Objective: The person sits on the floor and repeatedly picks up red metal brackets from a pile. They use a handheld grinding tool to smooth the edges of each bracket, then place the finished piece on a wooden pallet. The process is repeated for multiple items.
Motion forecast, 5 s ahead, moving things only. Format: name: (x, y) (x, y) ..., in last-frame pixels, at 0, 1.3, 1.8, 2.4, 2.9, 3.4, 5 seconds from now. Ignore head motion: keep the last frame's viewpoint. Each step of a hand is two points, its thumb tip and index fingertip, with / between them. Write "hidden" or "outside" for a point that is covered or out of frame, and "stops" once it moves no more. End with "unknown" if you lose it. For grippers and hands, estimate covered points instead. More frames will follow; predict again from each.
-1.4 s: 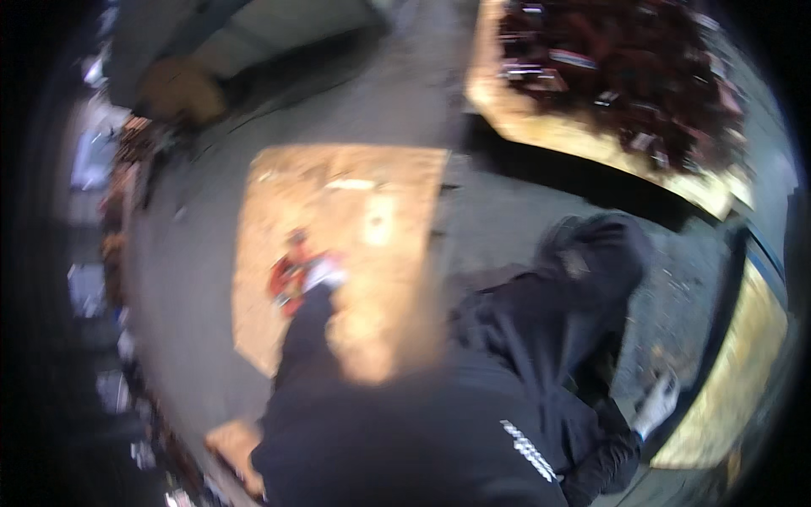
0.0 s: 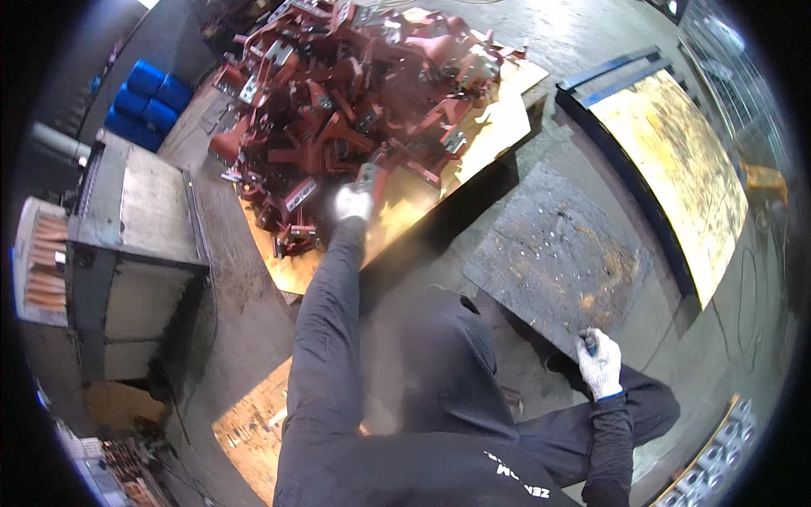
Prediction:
red U-shaped metal bracket: (369, 185) (543, 303) (558, 319) (560, 322) (560, 324) (558, 323) (550, 325)
blue-handled deburring tool: (590, 342) (577, 333) (597, 325) (588, 295) (591, 300) (574, 303) (565, 302)
left hand: (365, 185)/(364, 189) (523, 276)/(519, 281) (558, 305)/(556, 314) (557, 300)/(555, 312) (559, 304)/(551, 316) (558, 308)/(547, 322) (550, 312)/(538, 317)
right hand: (582, 340)/(586, 334) (561, 332)/(563, 323) (594, 321)/(603, 312) (585, 294)/(590, 286) (588, 297)/(593, 299) (569, 304)/(569, 306) (559, 312)/(558, 312)

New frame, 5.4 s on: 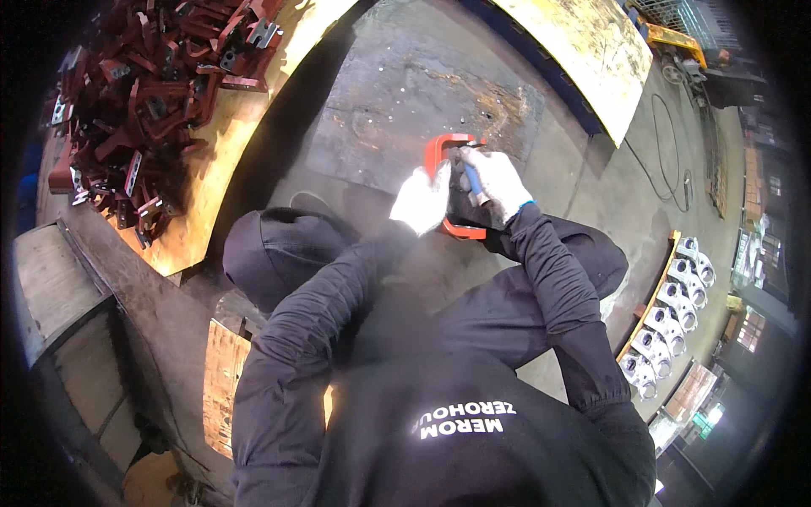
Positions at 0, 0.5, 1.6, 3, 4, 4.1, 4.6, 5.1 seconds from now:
red U-shaped metal bracket: (449, 185) (475, 160) (425, 121) (432, 149) stops
blue-handled deburring tool: (473, 179) (520, 167) (474, 163) (510, 189) (515, 193) (515, 193) (512, 191) (495, 199)
left hand: (445, 168)/(431, 182) (479, 161)/(477, 148) (404, 140)/(392, 106) (433, 141)/(440, 148) (437, 143)/(443, 151) (437, 143)/(441, 151) (436, 140)/(440, 145) (438, 142)/(443, 141)
right hand: (460, 163)/(458, 165) (520, 135)/(507, 150) (467, 120)/(462, 130) (504, 191)/(510, 178) (506, 192)/(512, 178) (506, 193)/(512, 179) (507, 191)/(513, 175) (495, 200)/(503, 186)

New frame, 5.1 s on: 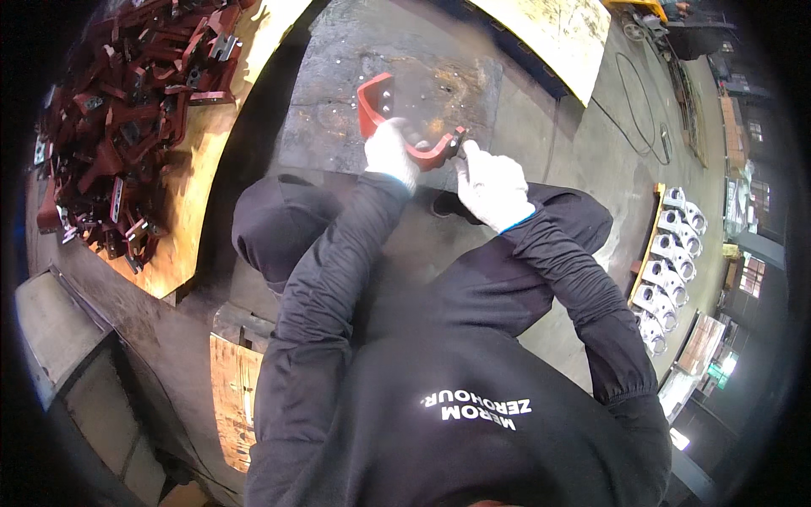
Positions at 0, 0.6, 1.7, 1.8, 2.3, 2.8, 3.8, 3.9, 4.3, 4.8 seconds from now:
red U-shaped metal bracket: (398, 124) (389, 141) (380, 133) (380, 134) (383, 142) (379, 141) (396, 152) (397, 153) stops
blue-handled deburring tool: (463, 165) (443, 192) (436, 186) (435, 187) (430, 192) (441, 182) (437, 127) (433, 125) (426, 113) (430, 122)
left hand: (400, 121)/(405, 120) (392, 138)/(391, 141) (381, 121)/(380, 123) (381, 121)/(380, 122) (390, 139)/(384, 143) (387, 143)/(384, 144) (388, 136)/(399, 151) (391, 138)/(401, 155) (395, 140)/(403, 158) (397, 155)/(400, 163)
right hand: (463, 165)/(469, 151) (435, 190)/(440, 183) (429, 189)/(436, 185) (426, 189)/(434, 187) (423, 195)/(433, 195) (431, 185)/(439, 185) (439, 131)/(437, 120) (432, 127)/(431, 117) (424, 118)/(433, 113) (401, 147)/(407, 143)

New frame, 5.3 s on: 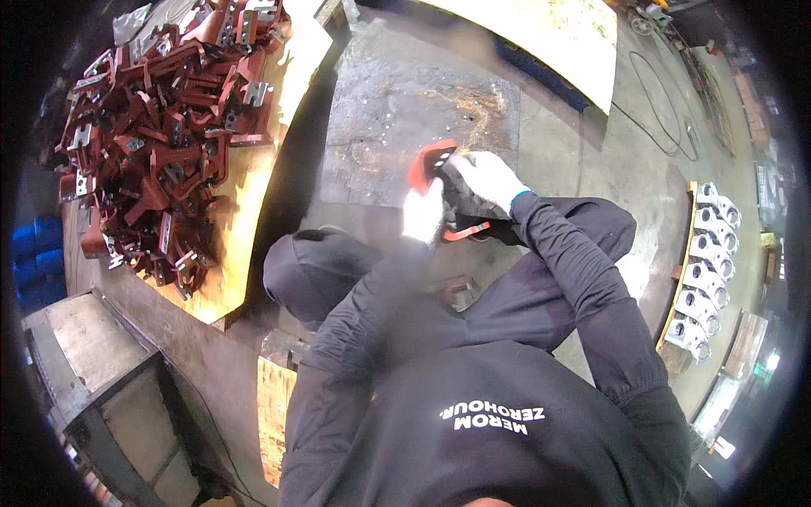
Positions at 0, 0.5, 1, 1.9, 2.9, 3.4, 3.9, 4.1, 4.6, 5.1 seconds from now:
red U-shaped metal bracket: (438, 188) (434, 185) (430, 182) (443, 188) (448, 178) (440, 175) (417, 170) (411, 169) (424, 170) (448, 166)
left hand: (438, 178)/(441, 185) (428, 175)/(437, 184) (436, 188)/(436, 193) (427, 173)/(438, 183) (429, 180)/(438, 198) (424, 168)/(436, 170) (410, 167)/(422, 167) (407, 164)/(426, 166) (412, 167)/(427, 166) (422, 164)/(431, 178)
right hand: (460, 165)/(461, 165) (449, 164)/(462, 161) (435, 190)/(439, 186) (458, 174)/(468, 171) (438, 185)/(442, 192) (449, 172)/(458, 173) (451, 174)/(459, 163) (442, 196)/(440, 178) (442, 158)/(454, 176) (464, 156)/(468, 176)

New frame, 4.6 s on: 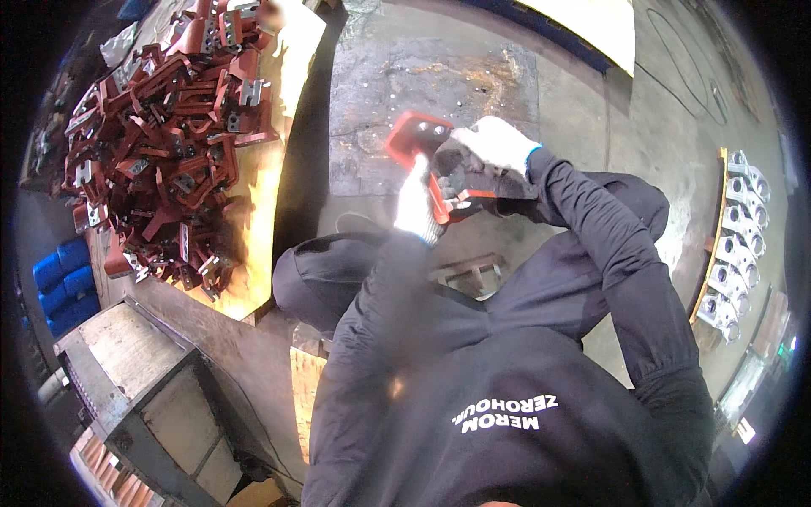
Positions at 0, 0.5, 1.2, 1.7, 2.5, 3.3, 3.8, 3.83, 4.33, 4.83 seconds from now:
red U-shaped metal bracket: (428, 165) (454, 160) (212, 417) (395, 450) (361, 467) (361, 467) hidden hidden hidden hidden
red U-shaped metal bracket: (188, 243) (188, 243) (188, 243) (188, 243) (188, 243) (205, 233) (214, 204) (218, 198) (449, 188) (460, 183)
blue-handled deburring tool: hidden hidden hidden hidden (515, 139) (525, 148) (476, 150) (458, 153) (503, 160) (520, 151)
left hand: (423, 153)/(440, 148) (434, 148)/(445, 161) (247, 325)/(231, 327) (423, 427)/(424, 429) (271, 289)/(253, 292) (190, 242)/(200, 243) (192, 214)/(204, 209) (194, 209)/(208, 201) (399, 186)/(444, 187) (447, 163)/(460, 156)
right hand: (455, 138)/(471, 156) (479, 134)/(486, 155) (490, 109)/(491, 126) (482, 99)/(492, 104) (500, 147)/(510, 145) (509, 148)/(518, 148) (454, 164)/(462, 139) (440, 165)/(446, 142) (471, 180)/(472, 167) (507, 160)/(509, 146)

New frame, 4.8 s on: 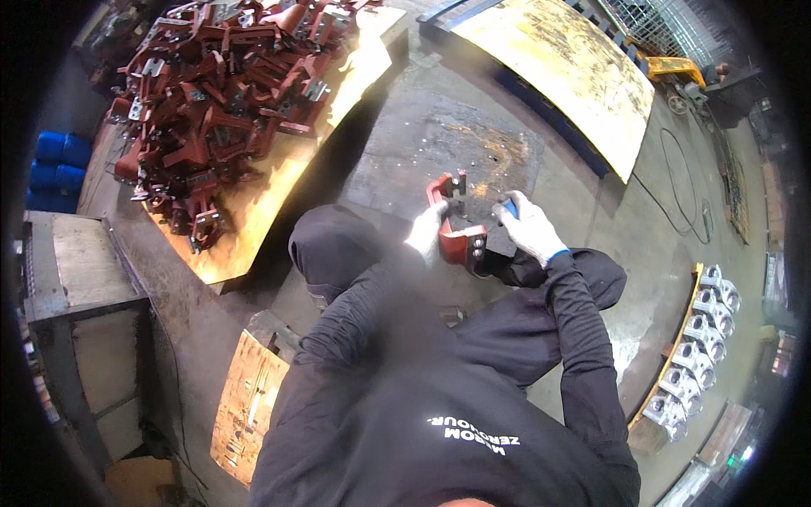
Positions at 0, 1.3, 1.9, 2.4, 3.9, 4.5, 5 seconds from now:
red U-shaped metal bracket: (454, 223) (454, 219) (451, 222) (452, 222) (455, 207) (446, 191) (435, 199)
blue-handled deburring tool: (509, 209) (470, 195) (460, 196) (464, 205) (495, 213) (503, 173) (495, 219)
left hand: (449, 204)/(460, 204) (440, 203)/(448, 218) (441, 206)/(442, 219) (441, 208)/(443, 215) (448, 189)/(455, 194) (453, 197)/(439, 174) (425, 183)/(443, 182)
right hand: (498, 212)/(501, 205) (469, 194)/(482, 201) (455, 217)/(455, 197) (460, 207)/(466, 219) (489, 185)/(485, 205) (488, 139)/(489, 157) (475, 211)/(471, 207)

